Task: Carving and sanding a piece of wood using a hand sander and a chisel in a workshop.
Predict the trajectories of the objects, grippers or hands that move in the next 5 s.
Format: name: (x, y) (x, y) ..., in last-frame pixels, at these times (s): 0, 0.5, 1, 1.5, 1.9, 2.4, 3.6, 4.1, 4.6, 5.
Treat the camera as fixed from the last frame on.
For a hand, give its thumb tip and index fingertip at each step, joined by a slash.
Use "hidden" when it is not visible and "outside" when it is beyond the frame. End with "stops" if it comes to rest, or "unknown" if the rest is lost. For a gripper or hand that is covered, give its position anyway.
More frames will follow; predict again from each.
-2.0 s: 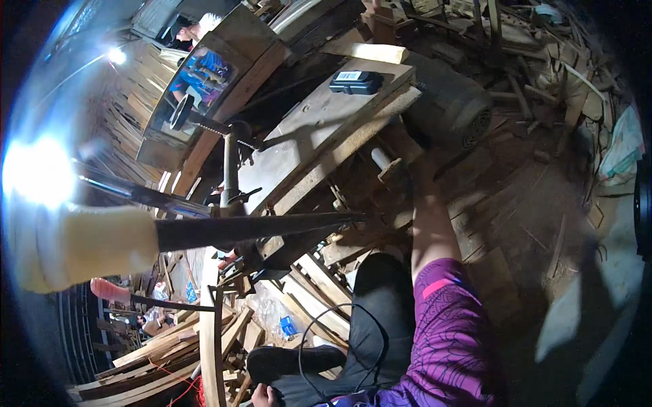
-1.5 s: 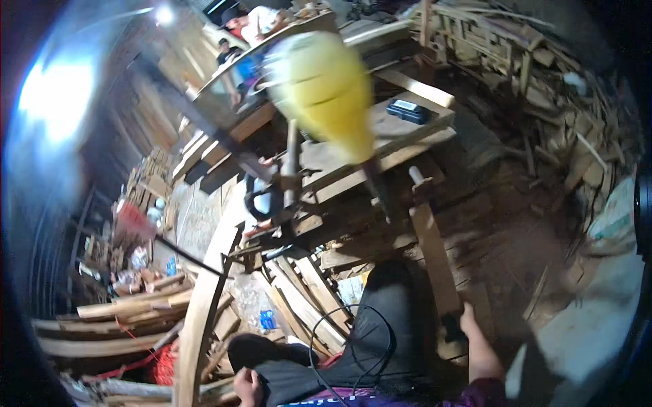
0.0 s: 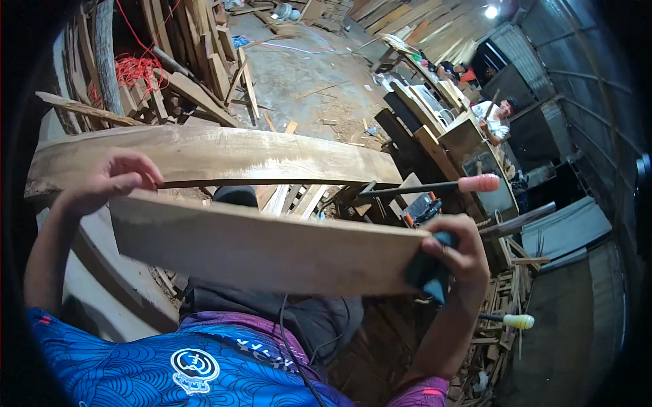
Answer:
short wide wooden board: (270, 251) (242, 160) (237, 160) (238, 156) (229, 159) (237, 156) (206, 158) (202, 156) (230, 157) (213, 155)
teal cloth: (432, 267) (357, 167) (336, 162) (334, 161) (303, 156) (228, 159) (303, 148) (303, 140) (185, 149) (325, 156)
left hand: (137, 177)/(155, 176) (151, 145)/(151, 133) (171, 190)/(168, 147) (170, 179)/(164, 145) (171, 183)/(172, 129) (172, 183)/(172, 125) (181, 183)/(177, 121) (182, 183)/(178, 117) (175, 184)/(177, 124) (182, 183)/(176, 125)
right hand: (426, 241)/(425, 234) (353, 146)/(355, 150) (331, 150)/(334, 149) (324, 154)/(327, 147) (302, 157)/(302, 148) (221, 167)/(216, 154) (291, 144)/(290, 136) (317, 154)/(312, 145) (174, 180)/(162, 154) (324, 163)/(321, 157)

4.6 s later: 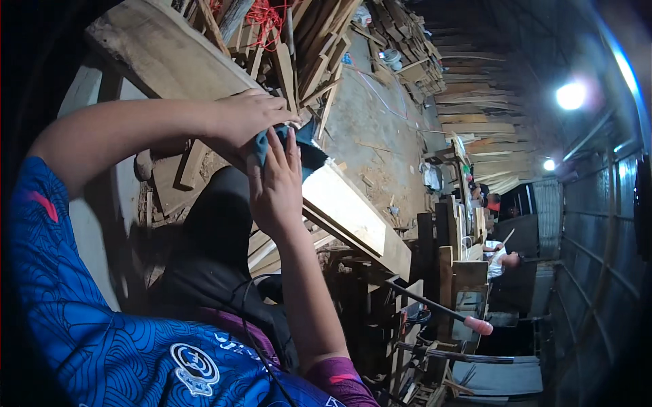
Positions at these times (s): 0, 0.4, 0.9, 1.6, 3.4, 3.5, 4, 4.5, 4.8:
short wide wooden board: (324, 191) (312, 177) (331, 197) (329, 193) (307, 182) (308, 182) (330, 202) (296, 192) (306, 198)
teal cloth: (290, 151) (376, 230) (297, 164) (295, 155) (323, 156) (338, 167) (402, 225) (351, 192) (346, 181)
left hand: (253, 171)/(295, 116) (265, 178)/(291, 116) (262, 180)/(297, 119) (258, 170)/(295, 117) (281, 175)/(307, 119) (281, 176)/(307, 118) (290, 166)/(284, 141) (280, 118)/(292, 101) (272, 163)/(280, 147)
right hand: (257, 168)/(264, 135) (372, 236)/(371, 228) (285, 191)/(284, 158) (292, 183)/(288, 155) (334, 196)/(338, 177) (348, 204)/(352, 188) (409, 248)/(414, 234) (367, 207)/(369, 193) (361, 187)/(361, 174)

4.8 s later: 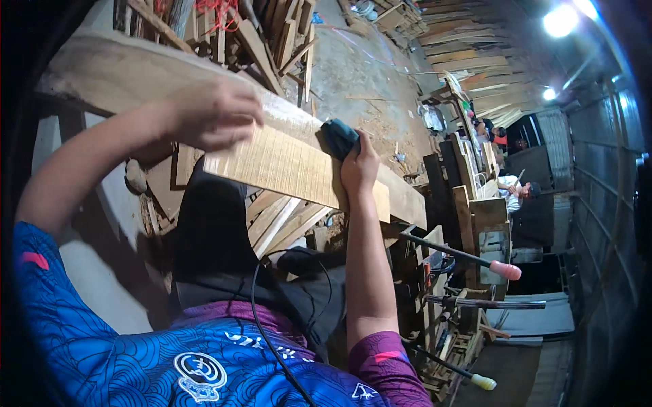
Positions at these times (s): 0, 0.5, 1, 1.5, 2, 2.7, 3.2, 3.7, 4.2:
short wide wooden board: (297, 168) (323, 164) (303, 159) (327, 165) (304, 162) (342, 163) (320, 151) (309, 149) (334, 156)
teal cloth: (339, 139) (266, 142) (310, 138) (287, 128) (300, 140) (294, 142) (367, 157) (378, 167) (274, 141)
left hand: (248, 141)/(253, 123) (232, 157)/(254, 114) (242, 168)/(268, 108) (233, 156)/(269, 97) (222, 151)/(267, 92) (219, 148)/(259, 89) (216, 145)/(255, 86) (214, 151)/(257, 94) (232, 145)/(278, 90)
right hand: (356, 143)/(354, 129) (260, 181)/(255, 152) (314, 151)/(319, 148) (256, 137)/(261, 126) (321, 152)/(328, 154) (234, 153)/(246, 140) (381, 167)/(381, 155) (378, 160)/(376, 157) (240, 163)/(238, 145)

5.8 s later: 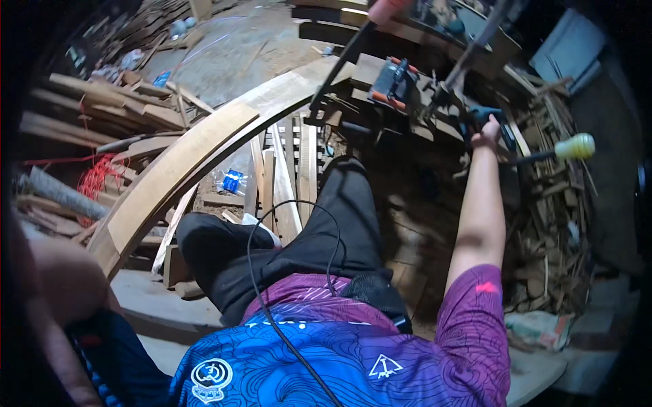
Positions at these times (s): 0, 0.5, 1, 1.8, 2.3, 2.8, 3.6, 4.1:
teal cloth: (485, 120) (449, 104) (472, 129) hidden hidden hidden hidden hidden
right hand: (486, 108)/(478, 105) (443, 93)/(438, 94) (465, 146)/(459, 135) (406, 329)/(404, 328) (396, 311)/(392, 311) (410, 285)/(408, 287) (343, 170)/(351, 149) (335, 167)/(346, 142)

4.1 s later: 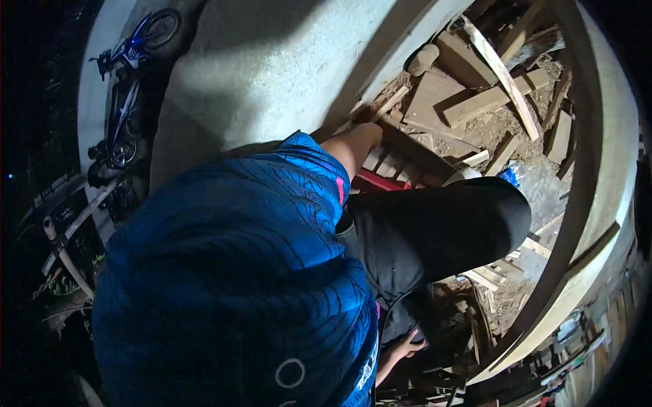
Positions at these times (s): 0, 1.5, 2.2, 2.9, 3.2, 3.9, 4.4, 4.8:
long narrow wooden slat: (501, 76) hidden (526, 114) (541, 135) (555, 131) (520, 205) (485, 253) (461, 284)
left hand: (373, 145)/(373, 141) (461, 136)/(462, 122) (504, 259)/(510, 254) (504, 283)/(509, 280) (519, 260)/(523, 256) (534, 270)/(538, 263) (508, 301)/(512, 295) (435, 303)/(443, 301)
right hand: (416, 329)/(426, 340) (402, 333)/(411, 348) (391, 334)/(404, 352) (388, 332)/(398, 351) (387, 328)/(398, 346) (391, 323)/(402, 342) stops

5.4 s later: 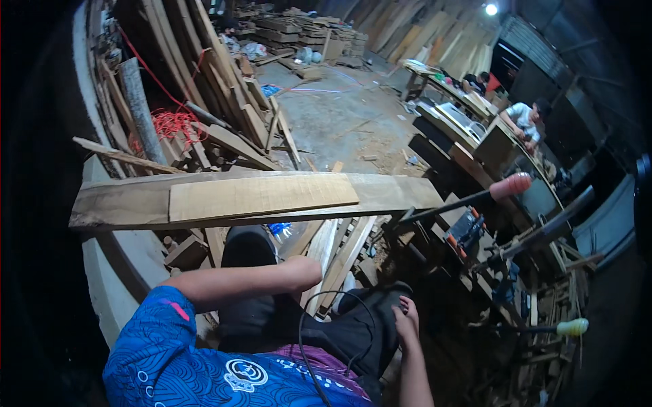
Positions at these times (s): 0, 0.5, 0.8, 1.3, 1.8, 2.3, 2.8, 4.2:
long narrow wooden slat: (318, 267) (286, 245) (229, 215) (227, 188) (204, 187) (208, 191) (225, 188) (212, 189)
left hand: (299, 289)/(302, 282) (238, 203)/(255, 203) (123, 153)/(132, 147) (126, 186)/(127, 185) (123, 175)/(126, 183) (108, 198)/(102, 212) (116, 191)/(110, 207) (116, 187)/(120, 198)
right hand: (393, 306)/(400, 297) (340, 295)/(355, 260) (337, 272)/(345, 239) (344, 205)/(341, 178) (325, 194)/(321, 173) (299, 202)/(303, 177) (304, 201)/(311, 175) (311, 201)/(313, 176)

